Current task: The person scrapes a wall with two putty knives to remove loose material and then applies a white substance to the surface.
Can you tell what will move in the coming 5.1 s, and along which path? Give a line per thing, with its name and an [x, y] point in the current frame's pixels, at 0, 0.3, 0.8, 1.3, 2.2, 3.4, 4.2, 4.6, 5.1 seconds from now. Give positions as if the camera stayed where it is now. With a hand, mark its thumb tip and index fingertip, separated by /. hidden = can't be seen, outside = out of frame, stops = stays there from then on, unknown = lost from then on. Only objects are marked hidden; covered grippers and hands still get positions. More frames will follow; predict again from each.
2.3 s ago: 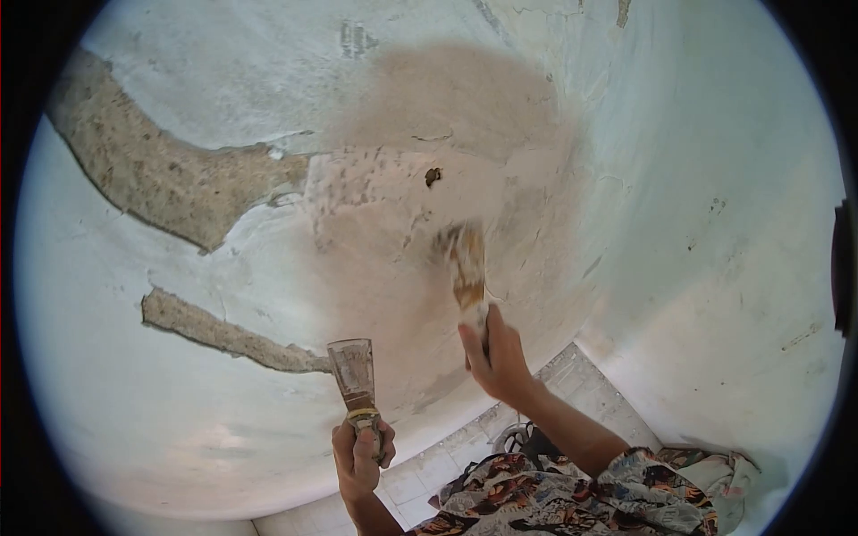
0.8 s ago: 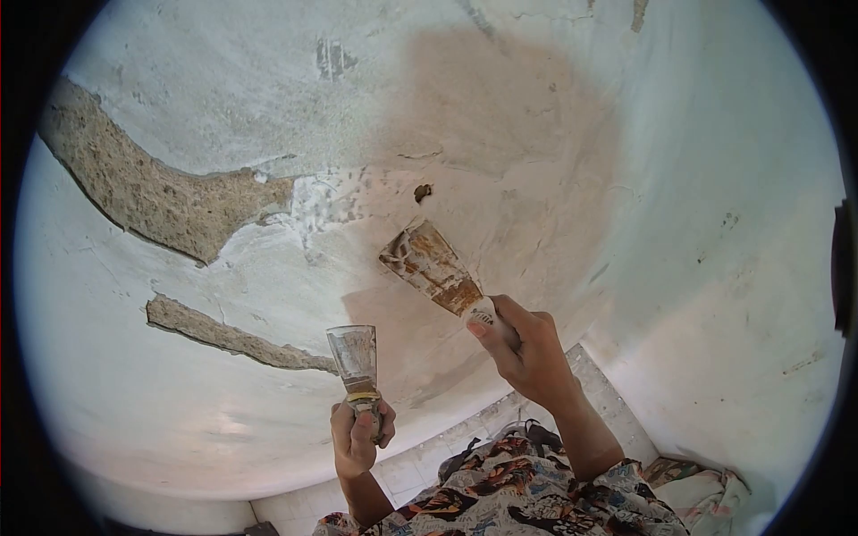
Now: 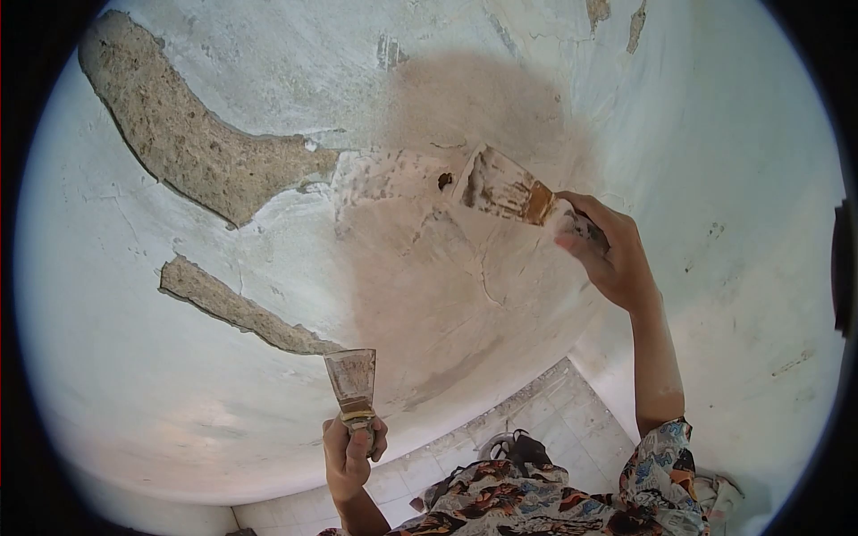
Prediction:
putty knife with gray and yellow handle: [355, 405] [359, 407] [356, 402] [359, 391] [355, 396] [374, 406] [369, 402] stops
rusty putty knife with white handle: [536, 205] [530, 189] [544, 157] [527, 204] [548, 239] [497, 249] [513, 301] [510, 306] [515, 309]
right hand: [551, 243]/[561, 203] [548, 217]/[553, 195] [557, 188]/[562, 166] [532, 226]/[536, 216] [544, 261]/[540, 245] [502, 289]/[521, 258] [505, 322]/[526, 295] [501, 322]/[521, 294] [507, 321]/[533, 290]

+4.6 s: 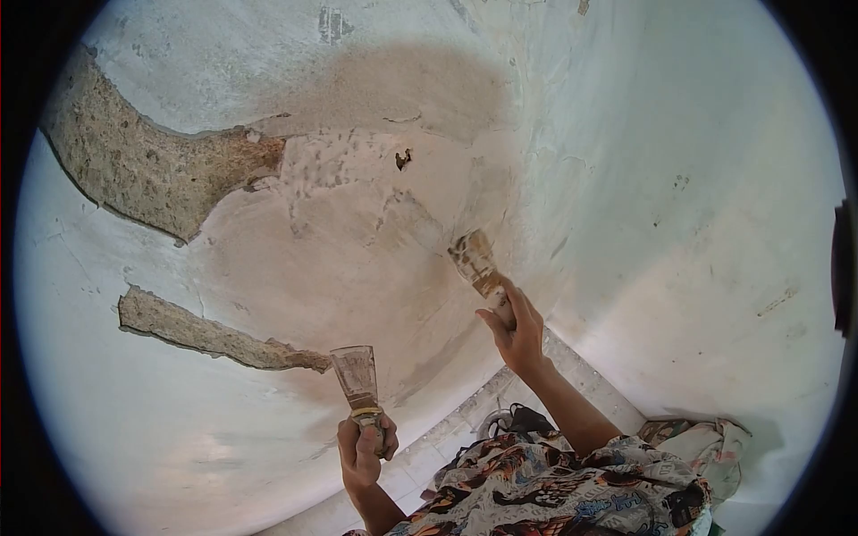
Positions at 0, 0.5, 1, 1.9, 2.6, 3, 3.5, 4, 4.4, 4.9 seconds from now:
putty knife with gray and yellow handle: [362, 399] [359, 402] [358, 409] [379, 419] [383, 413] [404, 406] [447, 384] [469, 387] [464, 376] [478, 366]
rusty putty knife with white handle: [488, 283] [495, 284] [496, 290] [484, 269] [482, 261] [495, 324] [518, 328] [501, 332] [499, 338] [508, 327]
left hand: [365, 423]/[385, 423] [364, 426]/[385, 425] [363, 432]/[383, 431] [383, 441]/[400, 442] [386, 435]/[403, 436] [407, 429]/[420, 429] [444, 411]/[456, 415] [459, 409]/[479, 422] [456, 399]/[478, 415] [459, 388]/[487, 404]
right hand: [482, 301]/[498, 268] [488, 299]/[511, 262] [488, 309]/[507, 275] [478, 289]/[496, 286] [467, 290]/[491, 297] [487, 342]/[501, 349] [517, 355]/[521, 360] [503, 362]/[499, 364] [503, 362]/[501, 363] [504, 362]/[505, 348]

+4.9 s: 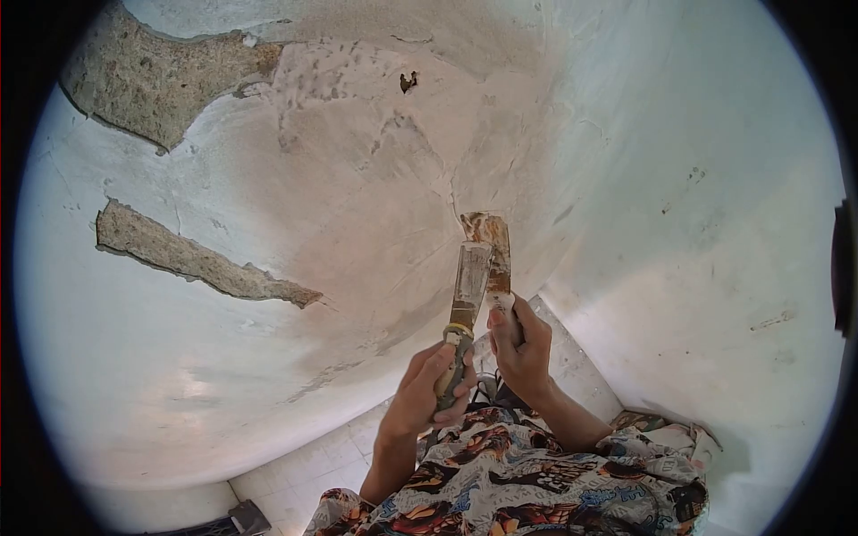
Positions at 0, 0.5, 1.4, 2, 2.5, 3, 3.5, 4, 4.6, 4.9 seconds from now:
putty knife with gray and yellow handle: [463, 316] [449, 305] [449, 308] [470, 329] [495, 311] [514, 310] [521, 317] [509, 327] [473, 326] [475, 334]
rusty putty knife with white handle: [500, 281] [496, 288] [511, 287] [521, 275] [523, 286] [541, 281] [549, 291] [537, 313] [524, 320] [529, 310]
left hand: [440, 338]/[467, 359] [436, 329]/[462, 349] [428, 333]/[455, 356] [454, 353]/[475, 372] [480, 330]/[496, 355] [495, 327]/[511, 354] [503, 332]/[515, 358] [493, 343]/[506, 367] [456, 342]/[475, 365] [460, 352]/[477, 372]
right hand: [491, 318]/[493, 303] [497, 314]/[496, 324] [518, 311]/[521, 285] [516, 311]/[524, 296] [513, 314]/[517, 301] [527, 303]/[533, 293] [532, 313]/[538, 305] [526, 335]/[531, 325] [512, 343]/[514, 333] [523, 329]/[513, 328]

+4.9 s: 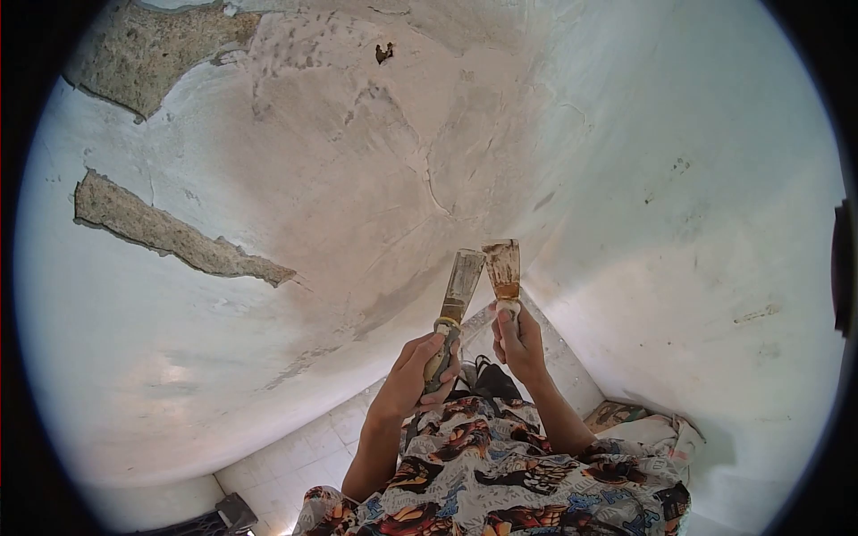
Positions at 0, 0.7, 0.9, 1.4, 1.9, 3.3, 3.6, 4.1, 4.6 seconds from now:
putty knife with gray and yellow handle: [450, 314] [429, 342] [427, 342] [421, 337] [394, 336] [370, 310] [376, 307] [388, 301] [333, 296]
rusty putty knife with white handle: [507, 292] [524, 311] [522, 312] [475, 342] [499, 301] [476, 282] [473, 275] [506, 236] [441, 154]
left hand: [435, 332]/[453, 354] [415, 366]/[428, 389] [412, 365]/[425, 390] [405, 358]/[414, 380] [380, 357]/[393, 381] [369, 336]/[384, 341] [376, 331]/[383, 338] [382, 324]/[378, 331] [333, 314]/[345, 328]
right hand: [501, 311]/[490, 310] [533, 328]/[523, 349] [528, 332]/[524, 349] [487, 362]/[492, 368] [507, 325]/[510, 344] [493, 320]/[503, 292] [493, 307]/[504, 278] [510, 268]/[521, 237] [451, 186]/[461, 143]

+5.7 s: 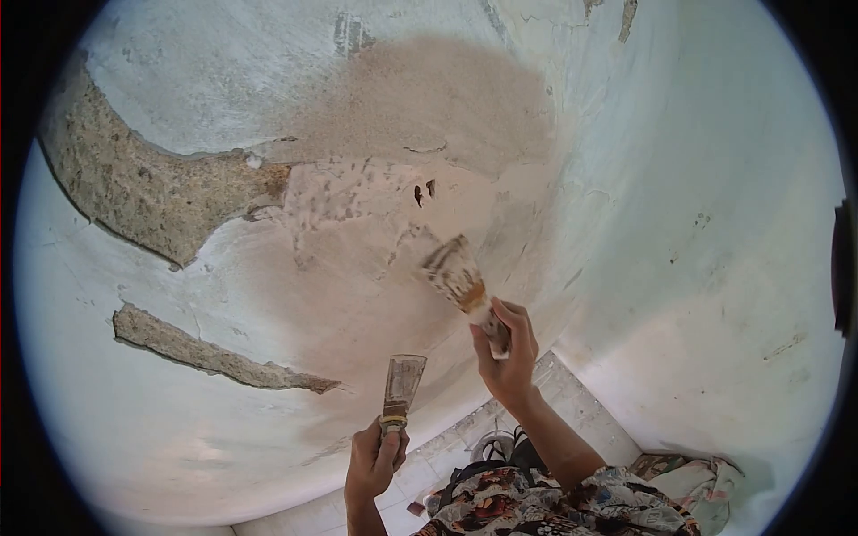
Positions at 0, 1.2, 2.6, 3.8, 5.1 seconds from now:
putty knife with gray and yellow handle: [394, 410] [393, 399] [372, 405] [367, 412] [369, 420]
rusty putty knife with white handle: [472, 299] [479, 268] [489, 257] [460, 298] [516, 325]
left hand: [393, 428]/[402, 438] [393, 418]/[404, 426] [369, 430]/[386, 431] [365, 434]/[383, 436] [367, 438]/[387, 445]
right hand: [473, 325]/[493, 296] [483, 306]/[504, 275] [491, 302]/[512, 276] [461, 326]/[482, 301] [504, 348]/[524, 325]

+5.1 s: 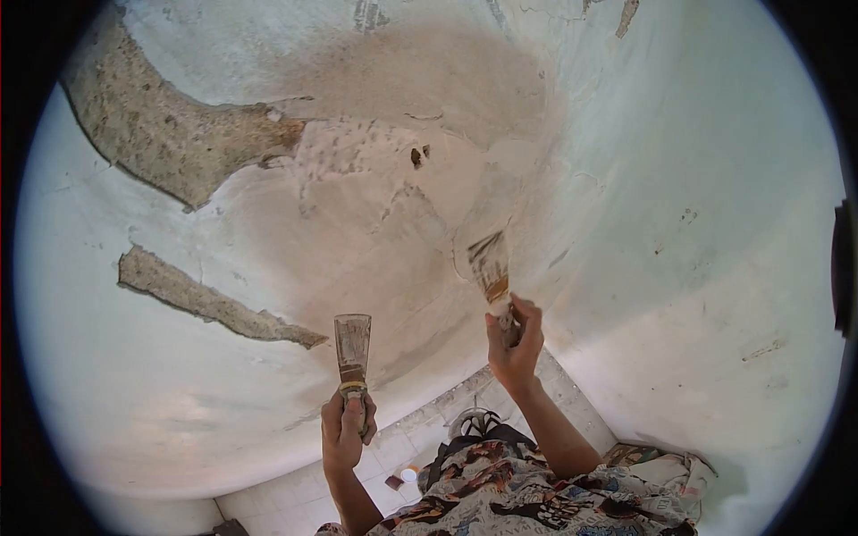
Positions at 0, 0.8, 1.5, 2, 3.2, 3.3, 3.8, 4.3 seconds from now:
putty knife with gray and yellow handle: [353, 375] [400, 393] [467, 344] [458, 343] [466, 347] [467, 345] [442, 348] [451, 349]
rusty putty knife with white handle: [497, 291] [522, 329] [534, 314] [538, 309] [549, 315] [540, 326] [537, 321] [533, 317]
left hand: [350, 393]/[369, 401] [389, 412]/[416, 423] [456, 365]/[466, 389] [447, 360]/[459, 388] [456, 363]/[465, 390] [458, 362]/[467, 388] [432, 364]/[443, 388] [444, 366]/[448, 392]
right hand: [485, 312]/[505, 292] [535, 359]/[504, 337] [550, 333]/[520, 328] [548, 325]/[549, 341] [562, 331]/[573, 346] [558, 338]/[569, 349] [552, 334]/[563, 351] [550, 333]/[562, 342]

